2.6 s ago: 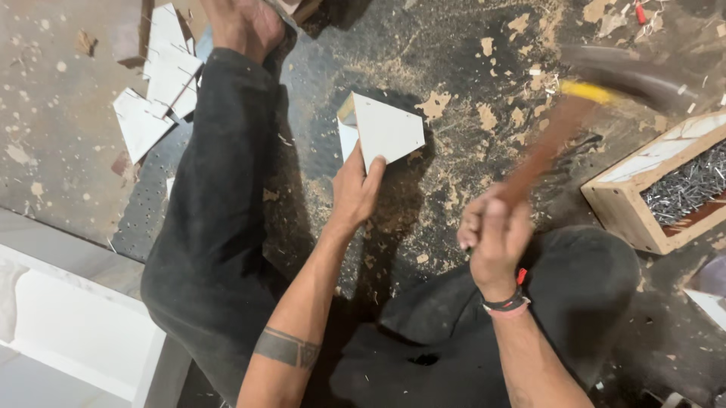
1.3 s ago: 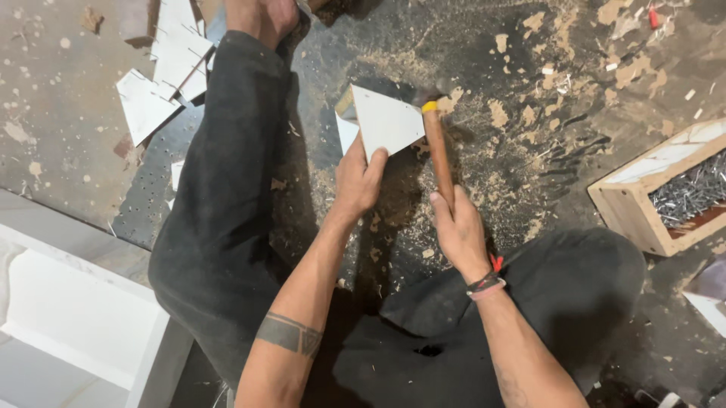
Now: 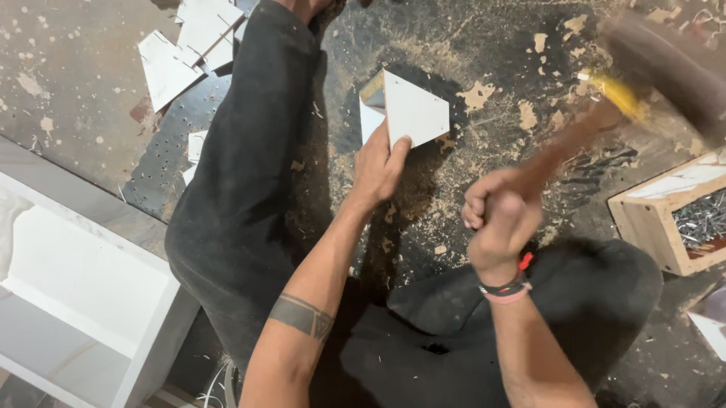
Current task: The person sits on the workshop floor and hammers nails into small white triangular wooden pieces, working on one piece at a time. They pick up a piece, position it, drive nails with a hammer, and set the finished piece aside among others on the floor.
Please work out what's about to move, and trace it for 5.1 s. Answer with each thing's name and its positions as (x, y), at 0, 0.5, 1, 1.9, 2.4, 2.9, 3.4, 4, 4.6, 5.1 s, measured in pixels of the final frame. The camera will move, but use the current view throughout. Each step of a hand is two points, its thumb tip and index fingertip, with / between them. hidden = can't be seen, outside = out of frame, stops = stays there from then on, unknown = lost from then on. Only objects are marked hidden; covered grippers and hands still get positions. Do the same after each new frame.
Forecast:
hammer with wooden handle: (573, 138) (464, 151) (450, 161) (442, 183) (442, 183) (429, 181) (419, 197) (459, 172) stops
assembled tapered wooden box: (408, 110) (405, 104) (380, 107) (552, 149) (623, 135) stops
grey trapezoid wooden block: hidden hidden hidden outside outside outside outside (407, 186) (409, 174) (409, 173)
white trapezoid panel with red mark: (209, 27) (209, 27) (209, 27) (209, 27) (209, 27) (209, 27) (209, 27) (209, 27) (209, 27) (111, 26)
left hand: (405, 139)/(399, 116) (402, 128)/(397, 113) (378, 79)/(340, 61) (410, 190)/(408, 157) (398, 191)/(399, 175) (330, 46)/outside (325, 6)/outside (388, 227)/(418, 191) (199, 40)/(151, 14) (192, 52)/(153, 35)
right hand: (506, 197)/(489, 192) (459, 187)/(453, 199) (433, 189)/(431, 202) (561, 183)/(637, 196) (551, 164)/(574, 149) (410, 199)/(433, 163) (405, 202)/(417, 175) (435, 194)/(453, 172) (393, 208)/(403, 175) (389, 202)/(398, 170)

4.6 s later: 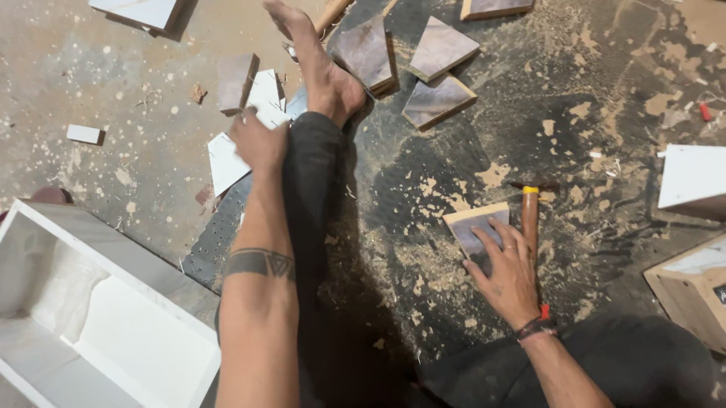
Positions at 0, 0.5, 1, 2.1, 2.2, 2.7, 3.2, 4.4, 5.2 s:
grey trapezoid wooden block: (479, 229) (479, 227) (476, 225) (473, 219) (474, 219) (472, 219) (485, 200) (479, 240) (492, 239)
white trapezoid panel with red mark: (270, 117) (260, 114) (256, 97) (394, 200) (403, 204) (411, 215) (474, 239) (503, 210) (503, 208)
left hand: (290, 119)/(254, 101) (280, 128)/(249, 117) (250, 119)/(247, 124) (385, 210)/(369, 167) (390, 219)/(388, 182) (399, 240)/(388, 205) (458, 233)/(454, 222) (452, 255)/(449, 235) (484, 208)/(475, 204)
right hand: (468, 263)/(477, 230) (462, 257)/(470, 225) (463, 255)/(472, 222) (475, 256)/(499, 221) (477, 256)/(497, 219) (476, 262)/(494, 221) (492, 251)/(490, 233) (506, 253)/(520, 229) (509, 245)/(523, 231)

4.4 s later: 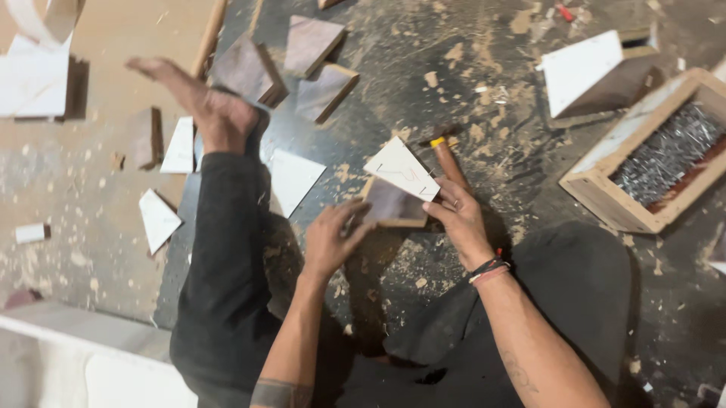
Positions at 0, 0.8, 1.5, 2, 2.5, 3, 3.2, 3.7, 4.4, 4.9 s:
grey trapezoid wooden block: (395, 204) (394, 200) (368, 195) hidden hidden hidden hidden hidden hidden hidden
white trapezoid panel with red mark: (403, 169) (409, 167) (400, 158) (358, 164) (362, 161) (354, 159) (346, 158) (349, 160) (333, 161) (331, 158)
left hand: (372, 226)/(366, 209) (375, 174)/(366, 174) (344, 185)/(335, 174) (342, 181)/(329, 157) (349, 184)/(333, 155) (343, 189)/(327, 158) (335, 187)/(322, 165) (338, 193)/(328, 178) (335, 181)/(317, 181) (335, 180)/(318, 180)
right hand: (425, 206)/(434, 179) (427, 198)/(438, 180) (418, 198)/(431, 176) (390, 201)/(391, 170) (394, 198)/(402, 172) (391, 190)/(392, 183) (386, 181)/(387, 174) (387, 185)/(388, 179) (374, 179)/(375, 173) (372, 176)/(374, 170)

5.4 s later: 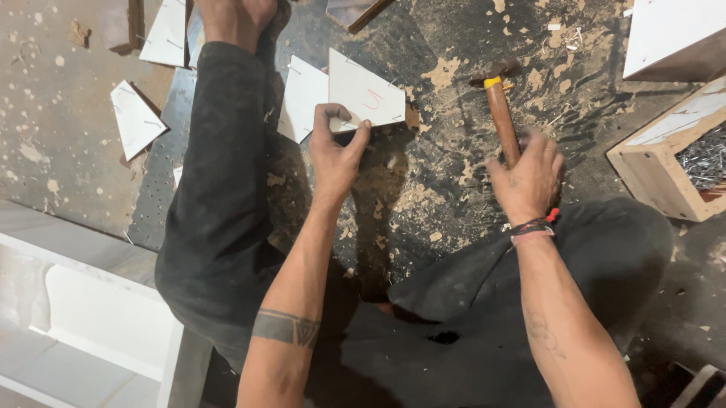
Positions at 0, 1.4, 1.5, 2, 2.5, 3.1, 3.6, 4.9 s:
hammer with wooden handle: (504, 127) (440, 154) (509, 150) (550, 211) (465, 170) (444, 167) (439, 172) (423, 191)
white trapezoid panel with red mark: (363, 93) (364, 92) (365, 90) (365, 92) (363, 91) (360, 94) (360, 97) (355, 106)
left hand: (365, 123)/(345, 120) (367, 121)/(345, 116) (368, 122)/(346, 117) (367, 118)/(346, 114) (365, 122)/(345, 120) (356, 137)/(347, 110) (358, 137)/(352, 116) (355, 146)/(346, 118)
right hand: (489, 158)/(525, 126) (440, 191)/(437, 194) (478, 193)/(468, 182) (473, 222)/(460, 209) (437, 193)/(434, 196) (435, 194)/(440, 204) (433, 199)/(433, 208) (438, 205)/(409, 217)

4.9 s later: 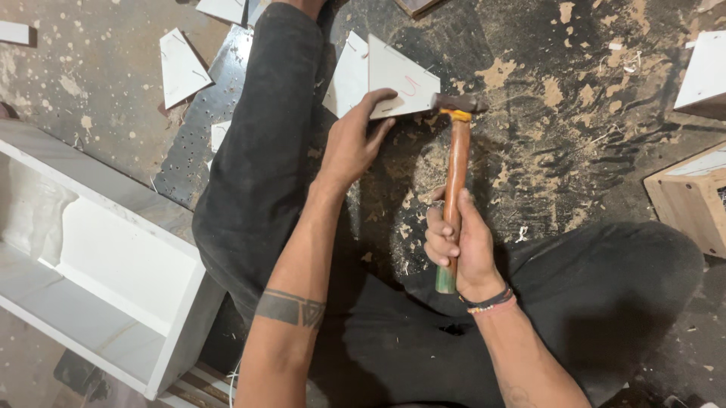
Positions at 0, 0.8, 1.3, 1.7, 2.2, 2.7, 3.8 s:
hammer with wooden handle: (457, 172) (426, 172) (459, 160) (440, 169) (452, 170) (511, 202) (459, 186)
white trapezoid panel with red mark: (400, 82) (398, 79) (402, 92) (396, 91) (403, 97) (414, 103) (411, 103)
left hand: (393, 121)/(389, 92) (395, 125)/(391, 96) (400, 133)/(387, 85) (398, 131)/(384, 91) (402, 135)/(390, 97) (412, 142)/(361, 83) (413, 143)/(384, 86)
right hand: (466, 191)/(434, 199) (446, 191)/(418, 204) (470, 195)/(454, 195) (447, 203)/(442, 206) (455, 205)/(449, 211) (477, 227)/(469, 218) (456, 218)/(453, 220)

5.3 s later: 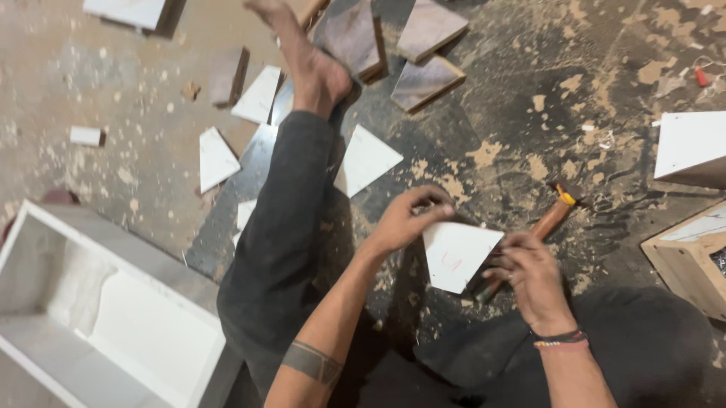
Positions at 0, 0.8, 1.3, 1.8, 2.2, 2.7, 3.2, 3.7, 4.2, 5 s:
grey trapezoid wooden block: hidden (432, 209) hidden hidden hidden (488, 176) hidden hidden hidden hidden
white trapezoid panel with red mark: (458, 254) (444, 244) (512, 225) (519, 217) (507, 210) (491, 210) (499, 199) (499, 196) (466, 188) (456, 194)
grey trapezoid wooden block: (427, 83) (431, 116) (447, 169) (416, 184) (421, 220) (416, 236) (424, 236) (432, 222) (448, 224) (456, 223)
left hand: (446, 208)/(446, 203) (425, 153)/(421, 135) (430, 212)/(435, 181) (435, 213)/(458, 181) (426, 223)/(420, 211) (420, 236)/(424, 226) (409, 244)/(414, 217) (441, 229)/(451, 210) (422, 230)/(424, 215) (422, 221)/(416, 200)
right hand: (512, 246)/(503, 238) (453, 250)/(458, 236) (519, 239)/(534, 223) (535, 237)/(559, 213) (524, 230)/(540, 215) (499, 233)/(508, 221) (522, 229)/(513, 224) (520, 229)/(514, 221) (489, 214)/(503, 187) (491, 241)/(496, 221)

